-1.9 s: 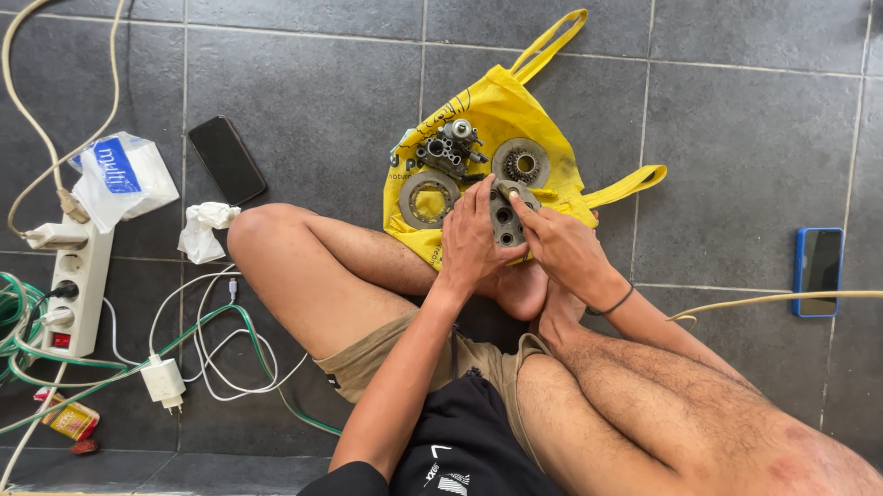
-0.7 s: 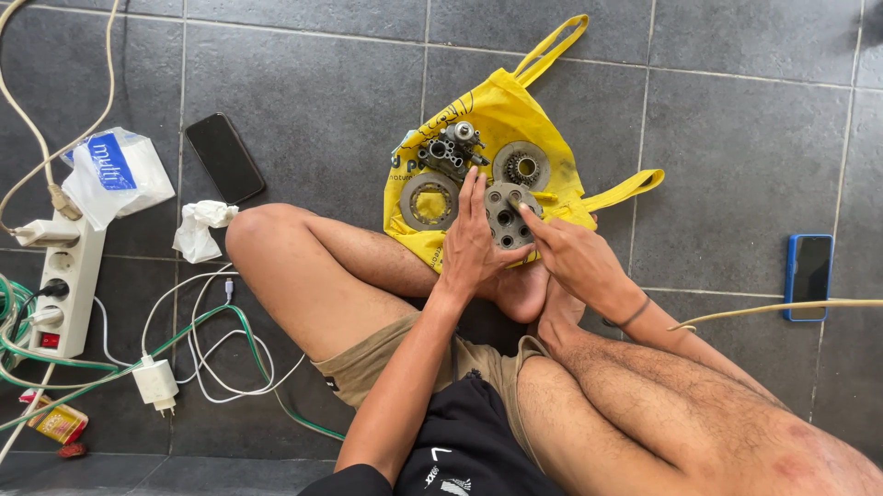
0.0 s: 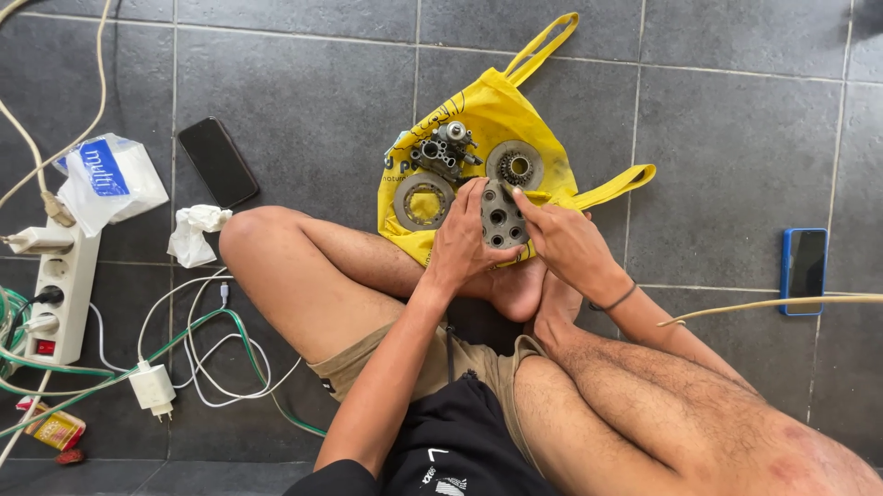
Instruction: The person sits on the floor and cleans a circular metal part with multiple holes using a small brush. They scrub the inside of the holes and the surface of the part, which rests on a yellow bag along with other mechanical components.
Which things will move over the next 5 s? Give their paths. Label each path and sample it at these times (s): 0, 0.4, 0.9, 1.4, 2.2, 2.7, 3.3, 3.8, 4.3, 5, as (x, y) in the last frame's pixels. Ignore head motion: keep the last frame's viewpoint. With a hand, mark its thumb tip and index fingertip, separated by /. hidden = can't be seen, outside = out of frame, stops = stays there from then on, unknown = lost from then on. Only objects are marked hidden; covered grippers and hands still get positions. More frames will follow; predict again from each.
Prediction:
small yellow-handled brush: (550, 211) (546, 228) (558, 235) (552, 238) (551, 221) (554, 215) (543, 205) (554, 198) stops
right hand: (529, 222)/(513, 198) (543, 238)/(528, 211) (556, 245)/(540, 216) (551, 255)/(537, 229) (530, 234)/(513, 209) (538, 226)/(529, 201) (506, 207)/(535, 210) (520, 205)/(555, 201) (519, 201)/(556, 199) (498, 220)/(530, 214)

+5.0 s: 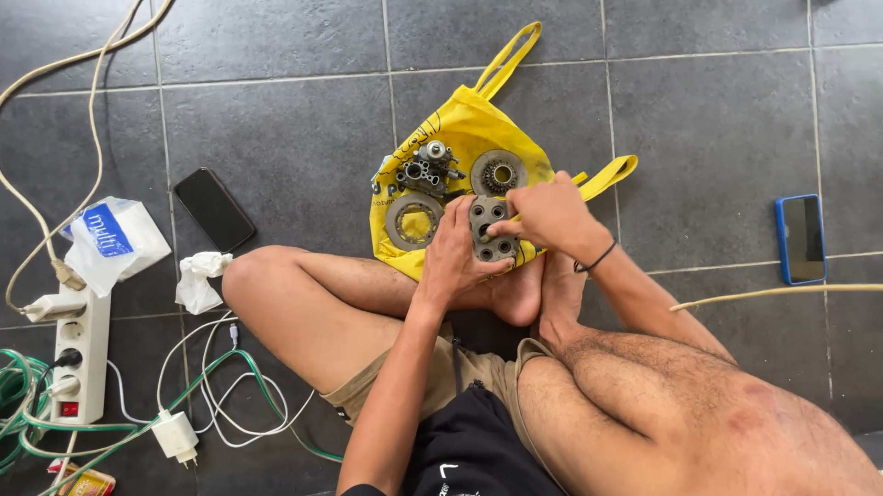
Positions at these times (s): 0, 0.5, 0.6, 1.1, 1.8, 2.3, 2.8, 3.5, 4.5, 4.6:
small yellow-handled brush: (535, 205) (543, 201) (541, 200) (533, 200) (540, 190) (543, 193) (545, 217) (555, 215) (566, 218) (563, 210)
left hand: (511, 268)/(476, 197) (513, 268)/(477, 197) (512, 267)/(475, 197) (513, 266)/(476, 197) (512, 267)/(475, 197) (513, 268)/(476, 197) (515, 264)/(475, 195) (518, 249)/(462, 202) (522, 277)/(482, 198) (522, 272)/(482, 198)
right hand: (488, 231)/(518, 221) (496, 228)/(526, 214) (497, 226)/(525, 215) (488, 240)/(512, 219) (499, 220)/(526, 204) (503, 223)/(531, 207) (503, 239)/(532, 227) (506, 227)/(542, 223) (516, 221)/(544, 221) (510, 216)/(541, 213)

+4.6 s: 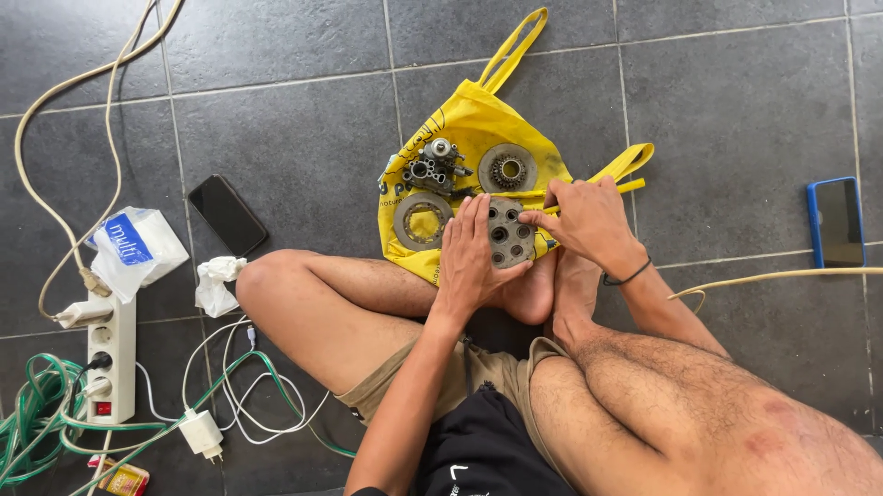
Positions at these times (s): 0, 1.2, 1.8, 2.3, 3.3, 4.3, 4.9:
small yellow-handled brush: (571, 205) (572, 199) (551, 209) (547, 208) (551, 203) (544, 172) (541, 170)
right hand: (516, 214)/(549, 209) (520, 214)/(552, 207) (503, 223)/(532, 212) (500, 228)/(527, 216) (504, 226)/(529, 211) (494, 210)/(518, 192) (498, 215)/(520, 194)

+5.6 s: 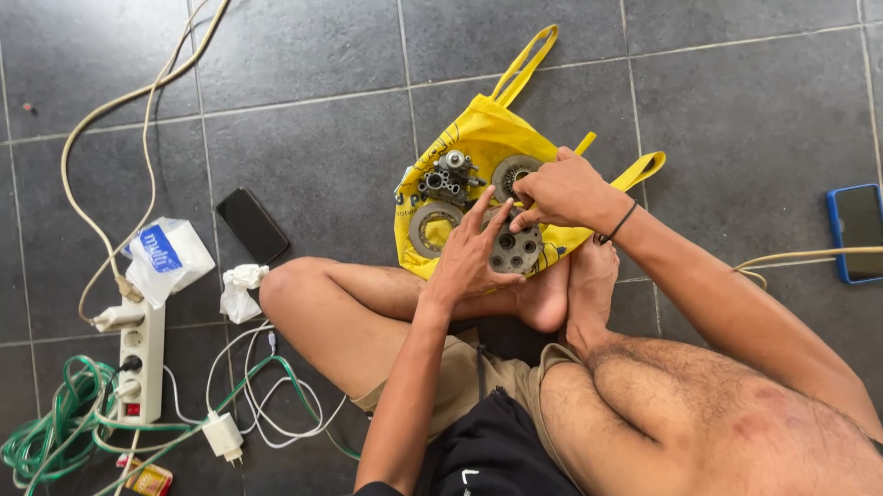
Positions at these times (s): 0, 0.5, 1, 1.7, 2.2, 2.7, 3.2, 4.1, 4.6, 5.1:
small yellow-handled brush: (553, 180) (562, 204) (555, 201) (556, 204) (565, 190) (564, 192) (564, 196) (560, 212) stops
left hand: (523, 283)/(513, 199) (542, 269)/(469, 205) (530, 271)/(488, 194) stops
right hand: (511, 231)/(534, 208) (517, 231)/(544, 219) (507, 244)/(530, 223) (512, 248)/(530, 226) (518, 229)/(544, 209) (518, 223)/(545, 209) (512, 225)/(541, 211) (507, 248)/(534, 228) stops

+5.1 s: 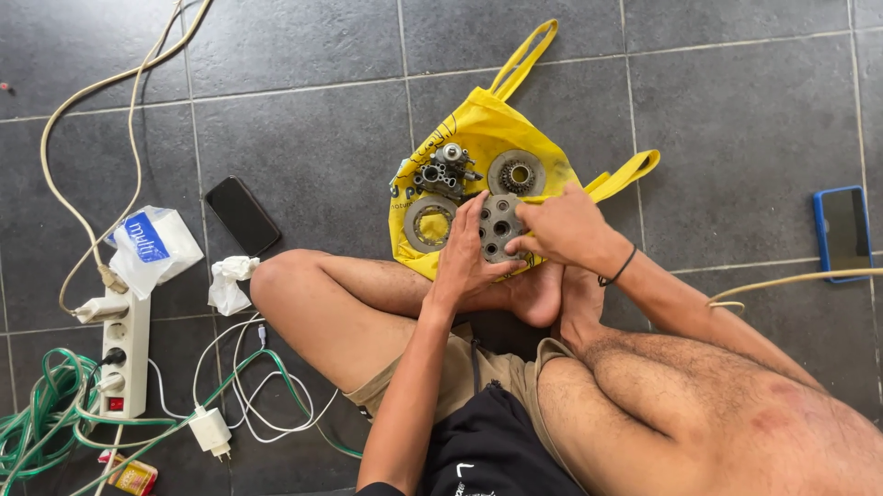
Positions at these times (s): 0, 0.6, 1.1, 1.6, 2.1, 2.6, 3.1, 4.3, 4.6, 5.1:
small yellow-handled brush: (557, 211) (552, 206) (549, 206) (553, 205) (552, 201) (551, 203) (550, 201) (552, 195) (519, 196) (523, 188)
left hand: (526, 267)/(486, 189) (525, 266)/(477, 191) (523, 265)/(475, 192) (525, 263)/(477, 191) (524, 266)/(477, 191) (524, 267)/(478, 193) (525, 264)/(478, 192) (511, 244)/(463, 208) stops
right hand: (508, 246)/(531, 227) (501, 244)/(521, 227) (503, 243)/(524, 225) (502, 242)/(527, 224) (504, 237)/(527, 218) (505, 238)/(527, 221) (506, 237)/(527, 218) (504, 202)/(534, 199) (466, 221)/(490, 209) (468, 221)/(493, 208)

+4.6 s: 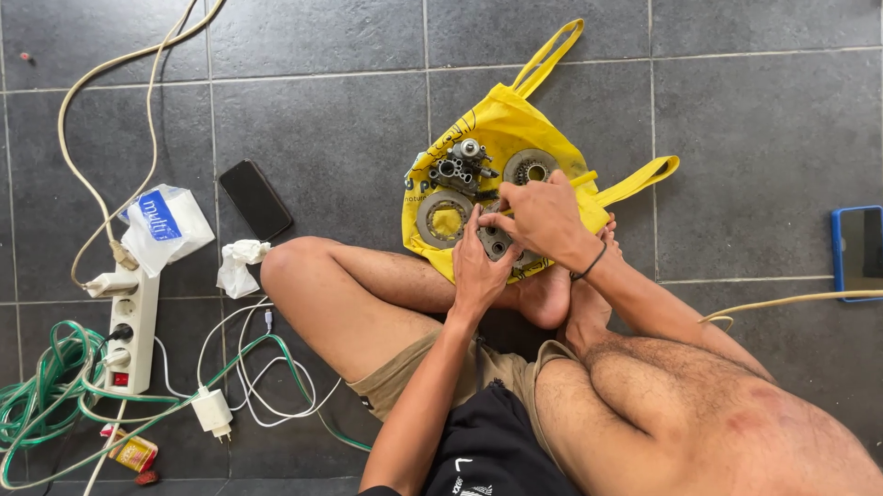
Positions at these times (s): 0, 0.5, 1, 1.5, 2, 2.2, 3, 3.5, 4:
round grey metal part with multiple holes: (504, 238) (505, 240) (514, 233) (512, 233) (504, 233) (501, 236) (522, 237) stops
small yellow-handled brush: (535, 197) (540, 189) (555, 180) (550, 185) (549, 195) (543, 203) (542, 217) (555, 220) (555, 218)
left hand: (524, 241)/(477, 204) (528, 245)/(482, 202) (527, 240)/(483, 204) (524, 240)/(483, 205) (527, 238)/(480, 208) (523, 237)/(478, 207) (535, 250)/(489, 233) (537, 245)/(491, 213) (534, 245)/(493, 214)
right hand: (480, 219)/(505, 209) (482, 219)/(507, 208) (498, 197)/(526, 191) (491, 197)/(521, 194) (489, 204)/(516, 206) (482, 217)/(510, 212) (531, 214)/(528, 200) (520, 216)/(523, 216) (519, 213)/(521, 210)

